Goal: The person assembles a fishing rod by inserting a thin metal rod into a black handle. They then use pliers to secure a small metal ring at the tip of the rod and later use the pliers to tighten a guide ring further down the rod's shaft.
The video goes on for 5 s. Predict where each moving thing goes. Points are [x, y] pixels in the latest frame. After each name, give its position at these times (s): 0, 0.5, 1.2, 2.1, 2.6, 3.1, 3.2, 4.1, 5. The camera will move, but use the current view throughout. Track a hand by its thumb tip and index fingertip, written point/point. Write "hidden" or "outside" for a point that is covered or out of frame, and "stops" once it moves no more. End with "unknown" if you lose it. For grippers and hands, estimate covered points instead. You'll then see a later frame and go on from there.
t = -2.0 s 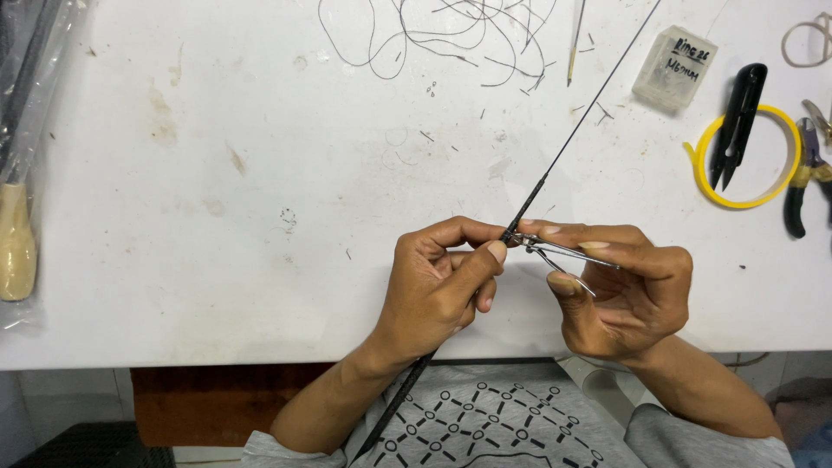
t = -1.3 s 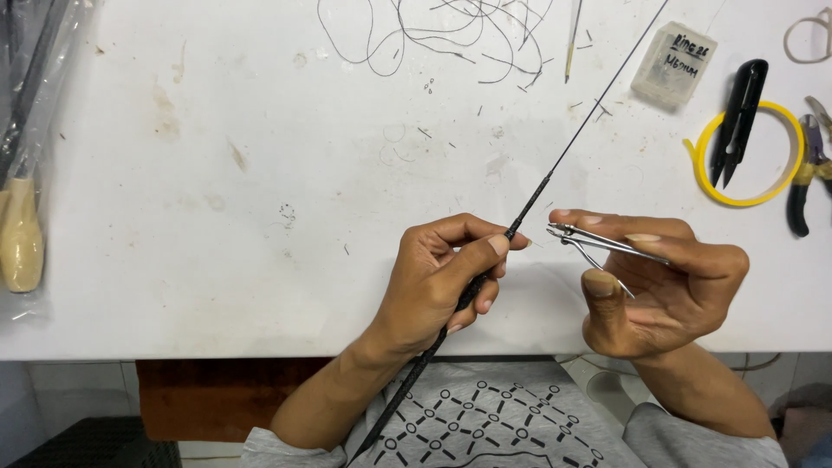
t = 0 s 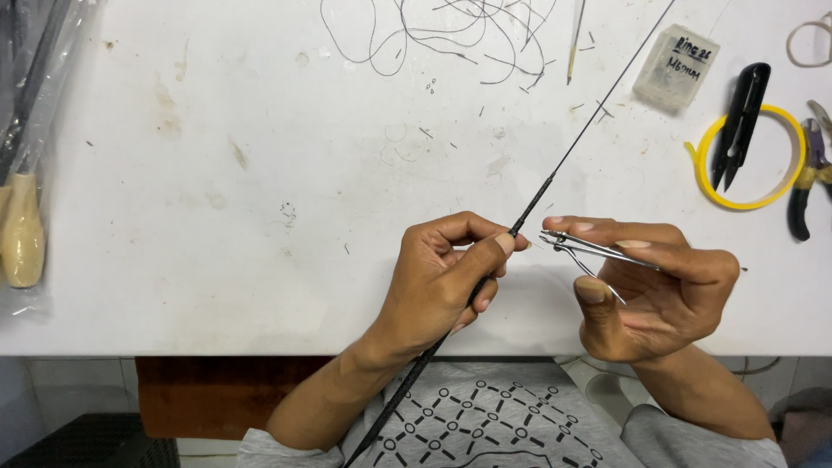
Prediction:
silver nail clipper: [591, 254] [565, 261] [562, 260] [562, 260] [597, 251] [598, 251] [598, 252] [581, 231] hidden
left hand: [506, 237]/[514, 253] [509, 242]/[515, 259] [507, 242]/[513, 258] [506, 244]/[513, 260] [504, 242]/[512, 257] [504, 245]/[519, 255] [502, 248]/[518, 254] [498, 241]/[519, 226] [483, 197]/[519, 232]
right hand: [591, 277]/[646, 249] [562, 284]/[611, 261] [562, 279]/[602, 256] [563, 278]/[601, 258] [594, 276]/[648, 249] [596, 275]/[651, 248] [598, 276]/[650, 248] [592, 198]/[563, 172] [559, 164]/[542, 179]

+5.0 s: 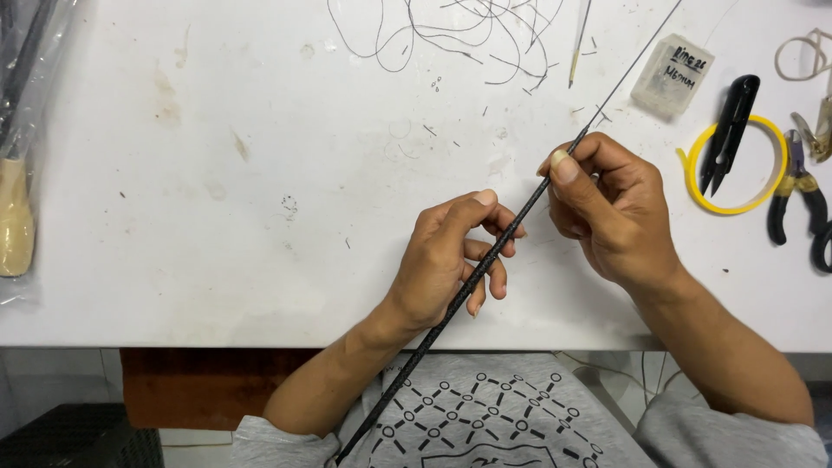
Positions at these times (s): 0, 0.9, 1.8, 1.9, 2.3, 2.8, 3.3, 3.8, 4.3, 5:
black fishing rod with wooden handle: [499, 244] [482, 216] [390, 174] [387, 168] [412, 157] [419, 191] [420, 258] [444, 266] [456, 282] [421, 237]
silver nail clipper: hidden hidden [515, 104] [513, 109] [527, 123] [516, 146] [566, 281] [586, 296] [591, 272] [574, 251]
left hand: [488, 195]/[520, 230] [499, 172]/[518, 197] [401, 135]/[423, 159] [400, 128]/[421, 153] [426, 121]/[444, 148] [436, 155]/[451, 181] [444, 231]/[450, 253] [473, 241]/[476, 261] [487, 257]/[491, 276] [445, 209]/[454, 228]
right hand: [561, 165]/[543, 178] [533, 117]/[519, 138] [509, 152]/[509, 156] [506, 159]/[508, 158] [508, 172]/[514, 176] [486, 169]/[494, 168] [523, 237]/[536, 230] [545, 238]/[562, 236] [564, 230]/[566, 237] [542, 206]/[560, 203]

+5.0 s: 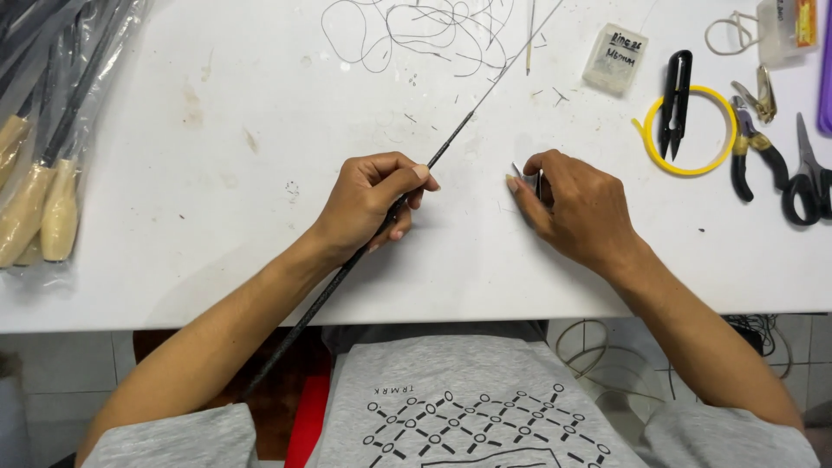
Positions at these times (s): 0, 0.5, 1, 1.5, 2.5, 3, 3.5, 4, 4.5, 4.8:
black fishing rod with wooden handle: [404, 198] [425, 213] [426, 219] [433, 218] [436, 219] [440, 218] stops
left hand: [422, 169]/[433, 189] [452, 190]/[457, 211] [455, 198]/[459, 218] [460, 197]/[494, 161] [462, 200]/[504, 153] [482, 203]/[528, 141] [469, 209]/[528, 145] [466, 193]/[528, 149] [462, 201]/[523, 155] [468, 181]/[515, 141]
right hand: [516, 177]/[532, 173] [545, 129]/[521, 141] [526, 134]/[514, 145] [534, 128]/[523, 139] [649, 27]/[645, 44] [647, 32]/[644, 49] [644, 30]/[643, 48] [639, 39]/[639, 51] [544, 125]/[537, 137] [534, 134]/[530, 140]

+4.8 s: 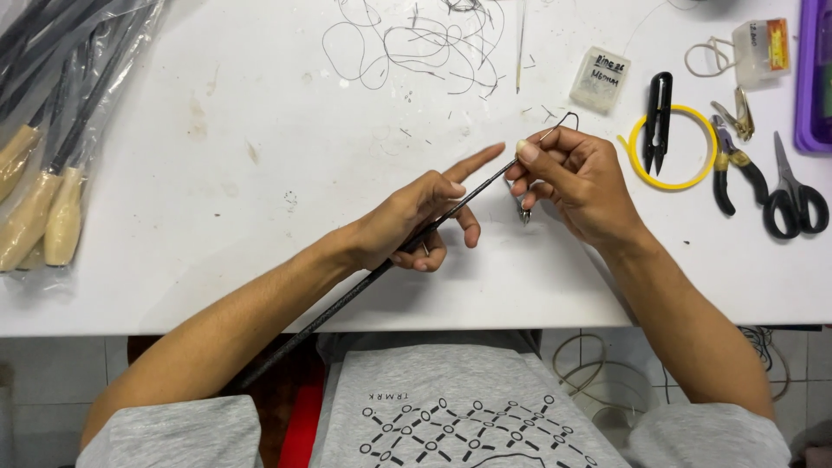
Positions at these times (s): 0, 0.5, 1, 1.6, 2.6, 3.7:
black fishing rod with wooden handle: [434, 224] [436, 218] [440, 215] [456, 193] [448, 163] [419, 177]
left hand: [457, 190]/[504, 153] [440, 138]/[477, 195] [448, 126]/[488, 189] [489, 98]/[515, 165] [530, 91]/[509, 132] [391, 190]/[395, 176]
right hand: [522, 147]/[519, 153] [537, 135]/[536, 142] [542, 131]/[540, 138] [568, 121]/[570, 125] [599, 107]/[605, 121] [609, 163]/[578, 172]

